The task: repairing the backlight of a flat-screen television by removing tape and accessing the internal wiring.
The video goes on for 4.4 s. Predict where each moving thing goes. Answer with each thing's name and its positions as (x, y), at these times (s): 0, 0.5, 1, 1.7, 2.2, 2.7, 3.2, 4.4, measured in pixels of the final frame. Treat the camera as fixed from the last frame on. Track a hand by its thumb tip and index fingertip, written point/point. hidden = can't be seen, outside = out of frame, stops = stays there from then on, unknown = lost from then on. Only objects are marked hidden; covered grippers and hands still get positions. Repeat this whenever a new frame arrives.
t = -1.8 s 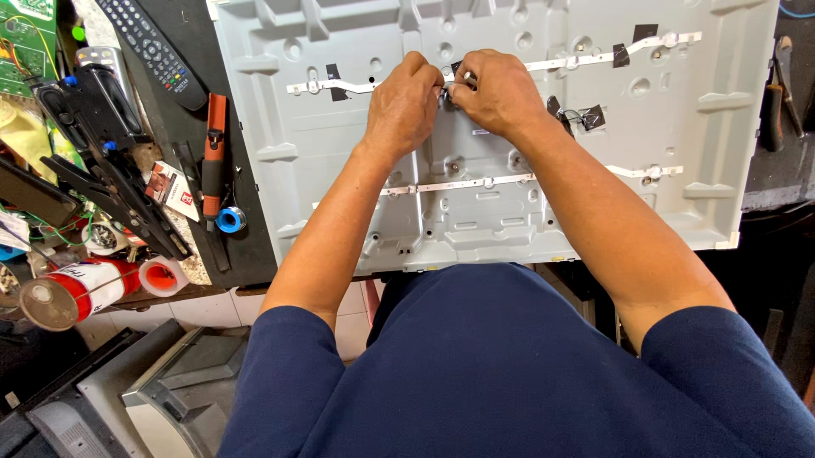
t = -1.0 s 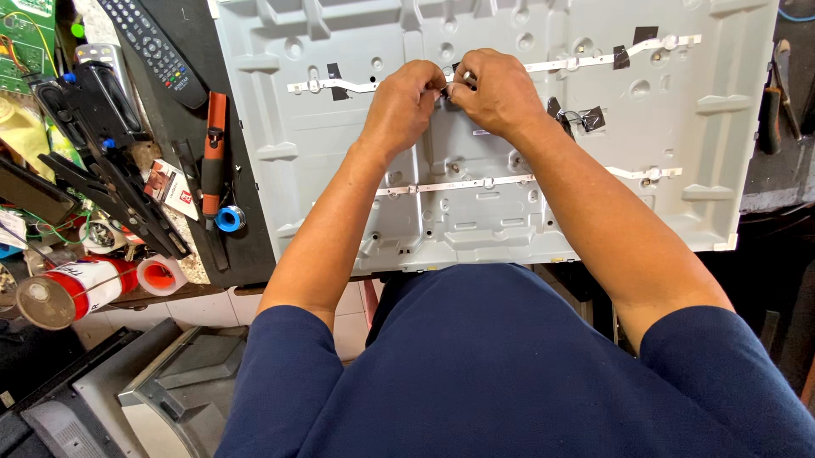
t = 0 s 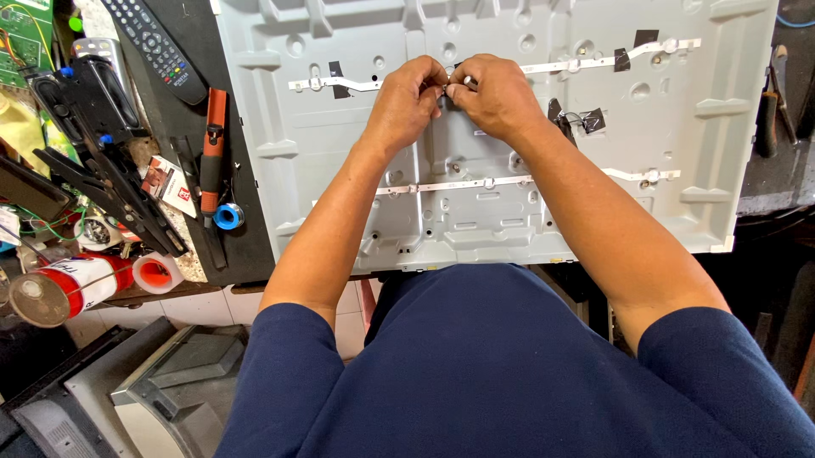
silver craft knife: (467, 80) (458, 92) (468, 99) (466, 104) (468, 97) (460, 96) (462, 103) hidden
left hand: (429, 91)/(442, 89) (426, 93)/(439, 90) (429, 102)/(438, 82) (442, 99)/(437, 104) (438, 101)/(438, 107) (437, 101)/(438, 109) (436, 100)/(437, 109) (418, 110)/(424, 101)
right hand: (452, 89)/(454, 90) (453, 94)/(456, 90) (460, 110)/(467, 89) (455, 108)/(452, 100) (454, 103)/(451, 99) (451, 96)/(450, 92) (451, 106)/(447, 101) (440, 112)/(442, 102)

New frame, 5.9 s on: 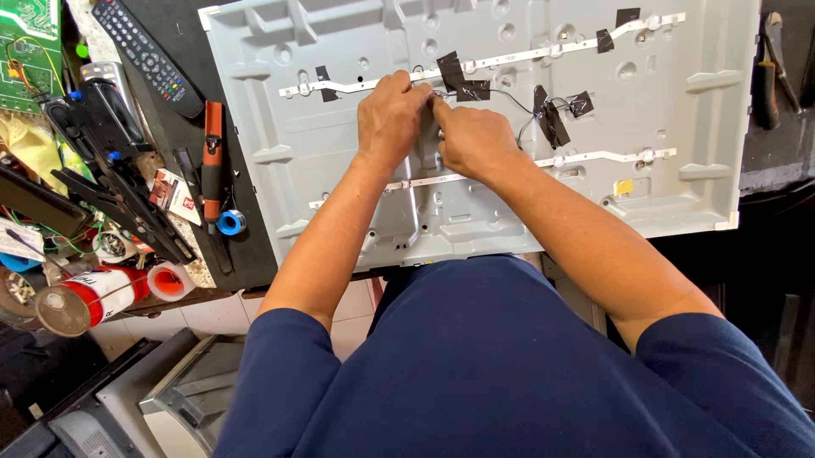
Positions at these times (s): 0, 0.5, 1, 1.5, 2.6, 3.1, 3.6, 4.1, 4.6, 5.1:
silver craft knife: hidden hidden hidden hidden (487, 88) (426, 89) (425, 90) (427, 97) (426, 98) (431, 89)
thin black backlight wire: (439, 93) (432, 94) (425, 93) (425, 92) (427, 91) (418, 88) stops
left hand: (411, 95)/(419, 98) (410, 126)/(427, 99) (400, 144)/(408, 112) (402, 141)/(410, 101) (410, 131)/(418, 96) (407, 126)/(413, 94) (410, 132)/(411, 90) (413, 134)/(404, 87) (408, 127)/(411, 85) (413, 138)/(415, 90)
right hand: (451, 141)/(437, 100) (463, 115)/(443, 98) (452, 136)/(436, 106) (449, 141)/(426, 101) (485, 37)/(480, 85) (435, 96)/(442, 92) (435, 95)/(440, 87) (438, 98)/(440, 87) (429, 110)/(437, 100) (436, 95)/(446, 93)

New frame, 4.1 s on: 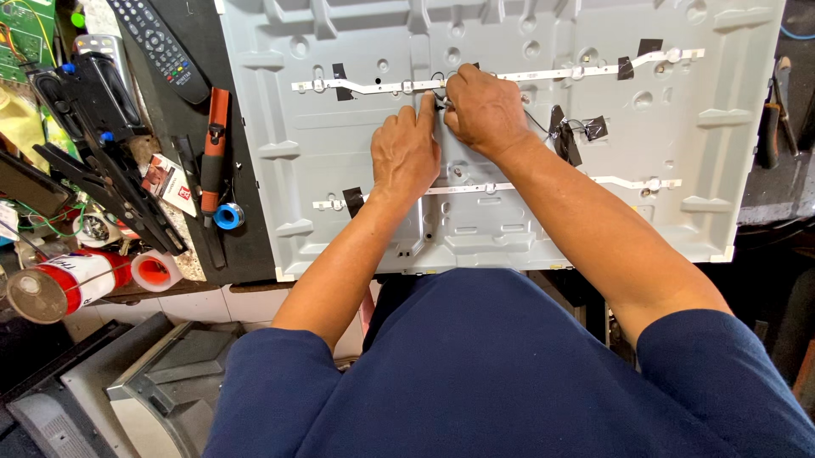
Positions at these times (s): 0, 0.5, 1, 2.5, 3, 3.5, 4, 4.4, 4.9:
silver craft knife: (447, 106) (447, 107) (451, 99) (548, 202) (542, 194) (540, 200) stops
left hand: (429, 142)/(427, 94) (425, 135)/(433, 93) (429, 146)/(438, 99) (430, 108)/(443, 112) (444, 106)/(452, 103) (419, 88)/(422, 90) (432, 77)/(424, 70) (431, 68)/(421, 71) (443, 70)/(436, 64)
right hand: (457, 108)/(461, 97) (448, 120)/(458, 111) (456, 105)/(466, 104) (529, 199)/(526, 194) (531, 195)/(532, 161) (529, 199)/(531, 166) stops

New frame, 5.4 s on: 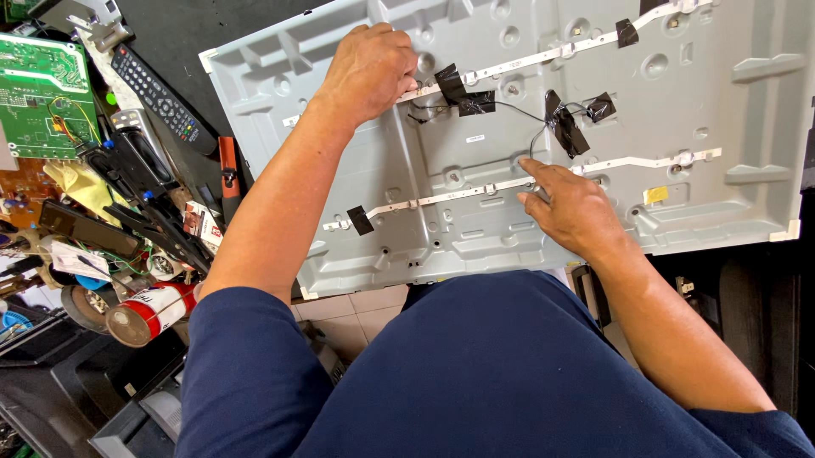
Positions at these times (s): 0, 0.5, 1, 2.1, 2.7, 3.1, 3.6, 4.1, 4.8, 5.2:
silver craft knife: (540, 193) (539, 191) (539, 193) (431, 66) (415, 72) (410, 73) (408, 74) (413, 87) (415, 80) (415, 79)
left hand: (410, 81)/(397, 80) (409, 76)/(401, 73) (394, 134)/(406, 116) (404, 110)/(383, 104) (403, 112)/(381, 104) (402, 113)/(381, 105) (403, 112)/(383, 105) (399, 116)/(379, 108) (396, 114)/(386, 102) (386, 103)/(383, 107)
right hand: (525, 198)/(523, 158) (524, 194)/(523, 157) (522, 196)/(519, 162) (411, 83)/(421, 73) (408, 89)/(409, 80) (404, 90)/(405, 81) (405, 92)/(405, 85) stops

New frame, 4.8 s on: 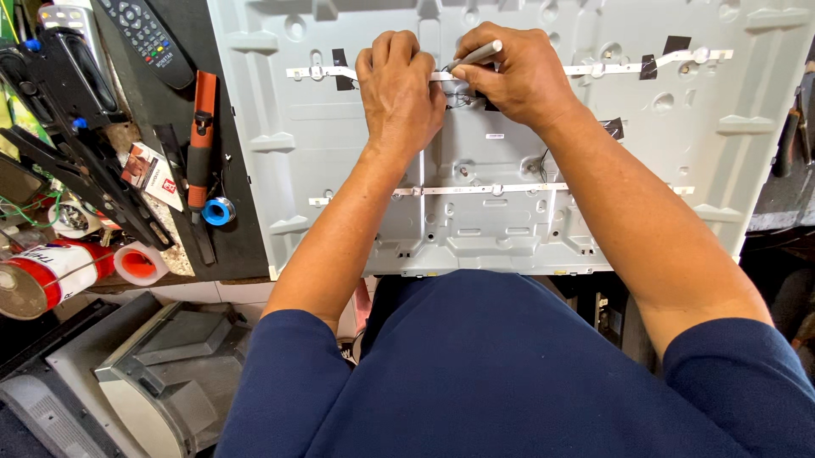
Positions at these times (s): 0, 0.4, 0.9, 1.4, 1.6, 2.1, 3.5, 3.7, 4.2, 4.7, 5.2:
silver craft knife: (474, 56) (471, 56) (470, 53) (470, 48) (473, 47) (512, 70) (507, 76) (506, 76) (501, 80) (492, 66) (491, 57)
left hand: (430, 90)/(426, 74) (426, 75)/(426, 78) (425, 67)/(425, 76) (430, 74)/(425, 71) (432, 86)/(432, 70) (426, 94)/(444, 59) (428, 100)/(450, 60) (430, 98)/(450, 59) (434, 98)/(445, 66) stops
right hand: (458, 72)/(460, 63) (457, 72)/(463, 63) (455, 72)/(459, 62) (453, 64)/(459, 57) (455, 65)/(463, 59) (492, 76)/(502, 70) (486, 73)/(489, 64) (484, 75)/(487, 68) (485, 83)/(486, 71) (478, 74)/(474, 70) (472, 77)/(472, 71)

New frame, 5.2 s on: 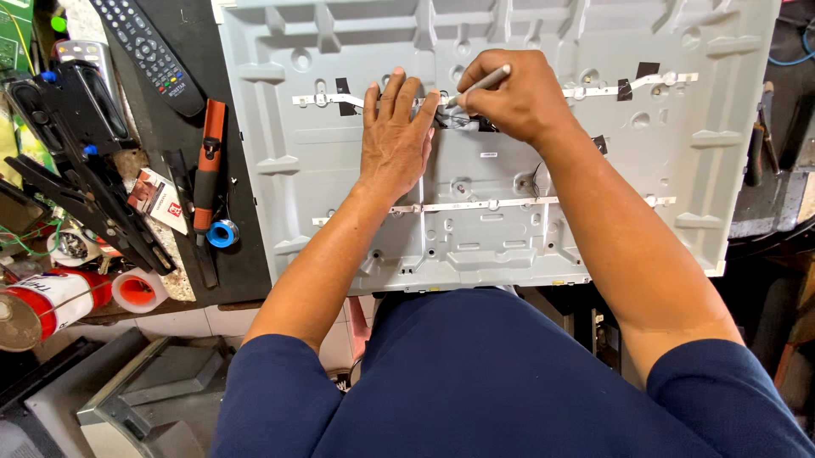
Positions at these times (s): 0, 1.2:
silver craft knife: (481, 84) (738, 185)
left hand: (425, 127)/(435, 95) (432, 171)/(418, 133)
right hand: (464, 102)/(464, 97) (736, 211)/(752, 189)

